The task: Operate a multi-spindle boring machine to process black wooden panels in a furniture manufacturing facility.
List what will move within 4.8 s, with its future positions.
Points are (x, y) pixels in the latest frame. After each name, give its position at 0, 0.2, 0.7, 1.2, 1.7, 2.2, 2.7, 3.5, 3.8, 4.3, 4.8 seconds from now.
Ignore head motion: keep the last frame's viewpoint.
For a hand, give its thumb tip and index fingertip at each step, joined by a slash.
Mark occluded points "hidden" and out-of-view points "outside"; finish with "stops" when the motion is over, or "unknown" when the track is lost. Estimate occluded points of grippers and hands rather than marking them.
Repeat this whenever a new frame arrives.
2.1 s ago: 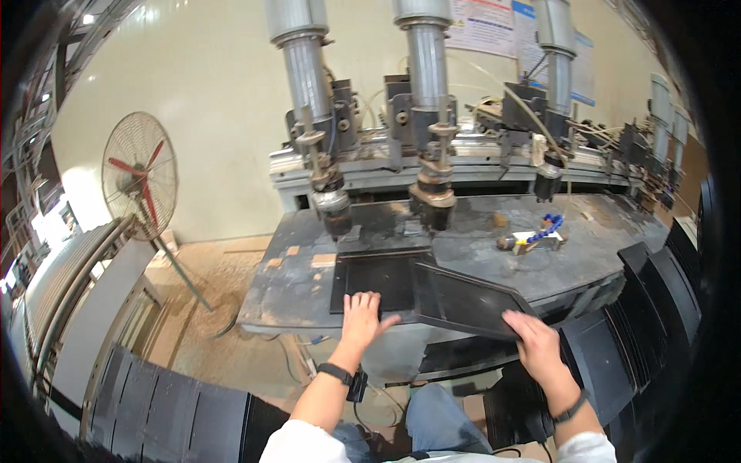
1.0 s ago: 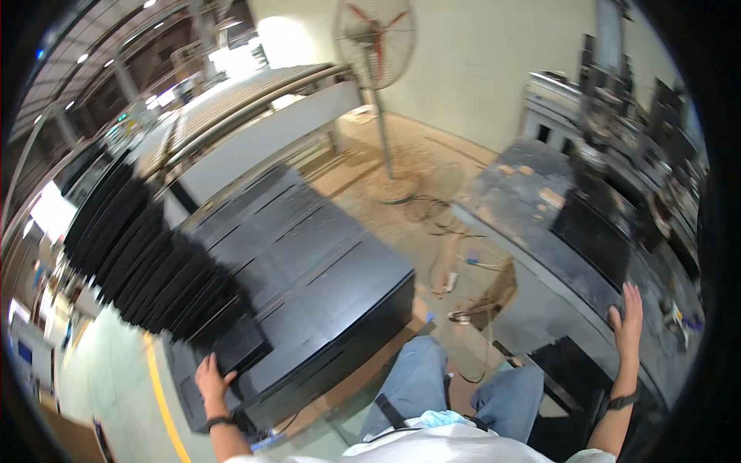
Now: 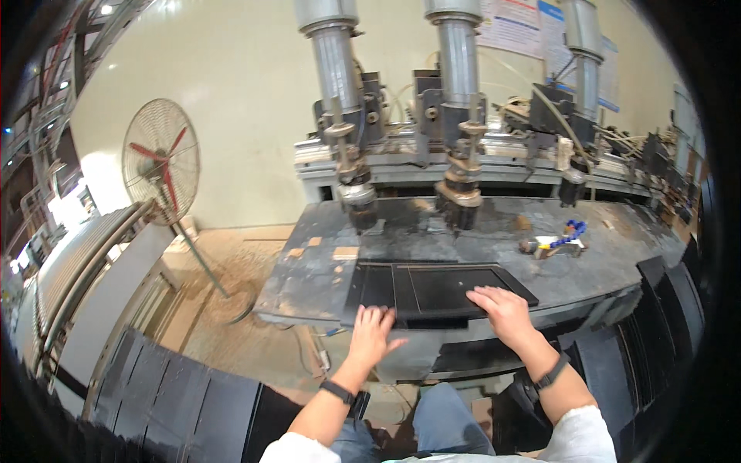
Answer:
black wooden panel: (391, 297) (366, 381) outside hidden hidden hidden hidden hidden hidden hidden hidden
black wooden panel: (461, 287) (426, 267) (397, 253) (402, 256) (407, 262) (336, 411) outside hidden hidden hidden hidden
black wooden panel: hidden hidden hidden (601, 373) (521, 312) (408, 260) (403, 259) (399, 261) (401, 295) outside outside
black wooden panel: hidden hidden hidden hidden hidden hidden hidden (539, 317) (449, 269) (402, 258) (406, 261)
left hand: (402, 335)/(392, 310) (334, 407)/(341, 394) outside (228, 452)/(204, 438) (418, 295)/(397, 271) (306, 439)/(311, 425) outside (413, 299)/(396, 273) (409, 329)/(401, 296) outside outside
right hand: (489, 307)/(475, 294) (442, 293)/(435, 277) (427, 274)/(422, 255) (578, 391)/(604, 354) (552, 359)/(547, 333) (427, 291)/(422, 272) (437, 291)/(428, 265) (564, 370)/(559, 340) (480, 288)/(463, 274) (424, 283)/(418, 264) (535, 336)/(538, 303)

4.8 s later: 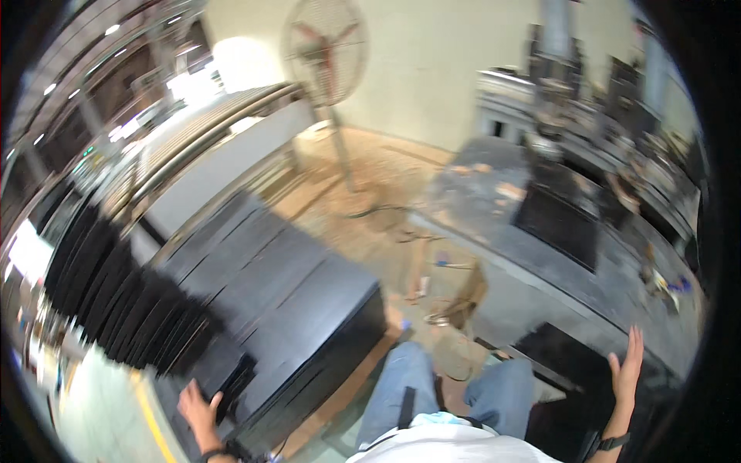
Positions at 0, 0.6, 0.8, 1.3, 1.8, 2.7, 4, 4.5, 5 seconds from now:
black wooden panel: (557, 226) (552, 223) (541, 234) (305, 341) (211, 369) hidden hidden hidden hidden
black wooden panel: hidden (644, 353) (624, 278) (555, 221) (559, 225) (547, 256) hidden hidden hidden
black wooden panel: hidden hidden hidden hidden hidden (602, 256) (564, 221) (545, 239) (292, 360)
black wooden panel: hidden hidden hidden hidden hidden hidden (619, 432) (608, 278) (551, 219)
left hand: (220, 400)/(191, 383) (550, 263)/(544, 231) (544, 280)/(540, 245) (274, 378)/(277, 362) (211, 401)/(189, 385) (540, 295)/(540, 262) (405, 293)/(404, 268) (542, 292)/(539, 250) (265, 399)/(264, 384)
right hand: (615, 360)/(634, 330) (623, 416)/(638, 387) (627, 325)/(628, 298) (556, 255)/(561, 237) (605, 318)/(620, 288) (608, 291)/(605, 268) outside/(609, 448) (619, 315)/(616, 292) (556, 255)/(557, 236)

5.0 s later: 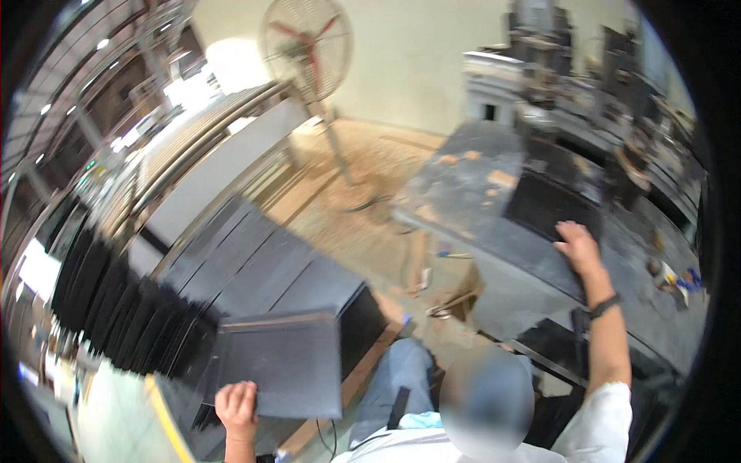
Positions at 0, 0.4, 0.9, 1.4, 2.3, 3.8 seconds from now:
black wooden panel: (278, 365) (206, 368) hidden hidden hidden hidden
black wooden panel: (553, 210) (561, 216) (561, 216) (537, 242) (196, 363) (196, 363)
black wooden panel: hidden hidden (620, 438) (597, 273) (561, 217) (359, 360)
left hand: (255, 401)/(253, 387) (217, 402)/(192, 384) (484, 280)/(491, 249) (526, 291)/(530, 255) (211, 405)/(193, 389) (324, 389)/(326, 383)
right hand: (559, 248)/(560, 228) (586, 288)/(593, 255) outside/(606, 462) (631, 334)/(631, 314) (612, 295)/(621, 269) (549, 247)/(552, 231)

